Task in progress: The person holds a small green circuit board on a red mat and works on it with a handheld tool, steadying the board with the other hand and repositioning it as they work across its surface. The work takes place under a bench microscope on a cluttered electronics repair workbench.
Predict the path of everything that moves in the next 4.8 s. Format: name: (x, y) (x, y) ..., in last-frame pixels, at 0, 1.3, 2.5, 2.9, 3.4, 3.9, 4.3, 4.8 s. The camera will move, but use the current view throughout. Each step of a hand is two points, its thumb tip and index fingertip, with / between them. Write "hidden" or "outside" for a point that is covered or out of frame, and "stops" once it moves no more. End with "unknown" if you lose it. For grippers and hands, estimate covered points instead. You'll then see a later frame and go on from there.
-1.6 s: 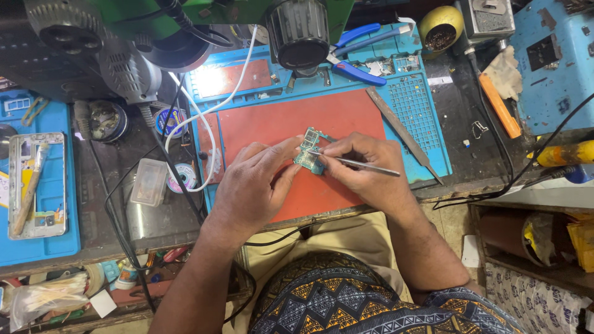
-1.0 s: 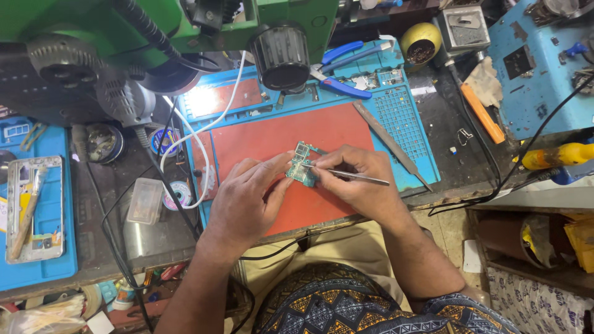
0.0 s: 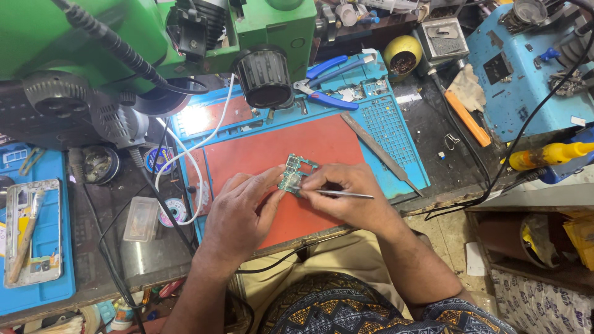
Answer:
left hand: (282, 196)/(282, 166) (281, 195)/(281, 169) (282, 195)/(282, 169) (280, 194)/(280, 169) (282, 195)/(282, 168) (282, 195)/(281, 168) (283, 197)/(281, 170) (294, 203)/(275, 150)

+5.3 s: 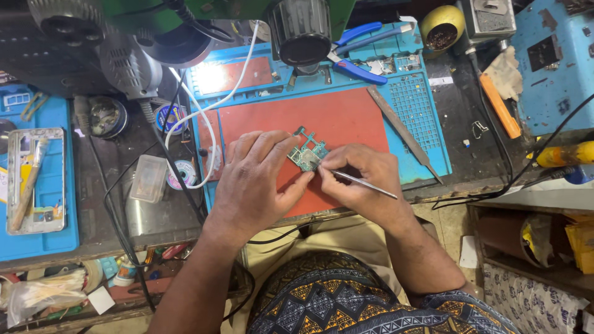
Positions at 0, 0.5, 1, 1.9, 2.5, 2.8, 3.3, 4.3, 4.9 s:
right hand: (324, 170)/(329, 164) (326, 170)/(329, 164) (323, 170)/(325, 163) (320, 170)/(323, 161) (320, 167)/(323, 160) (322, 167)/(325, 159) (318, 173)/(320, 164) stops

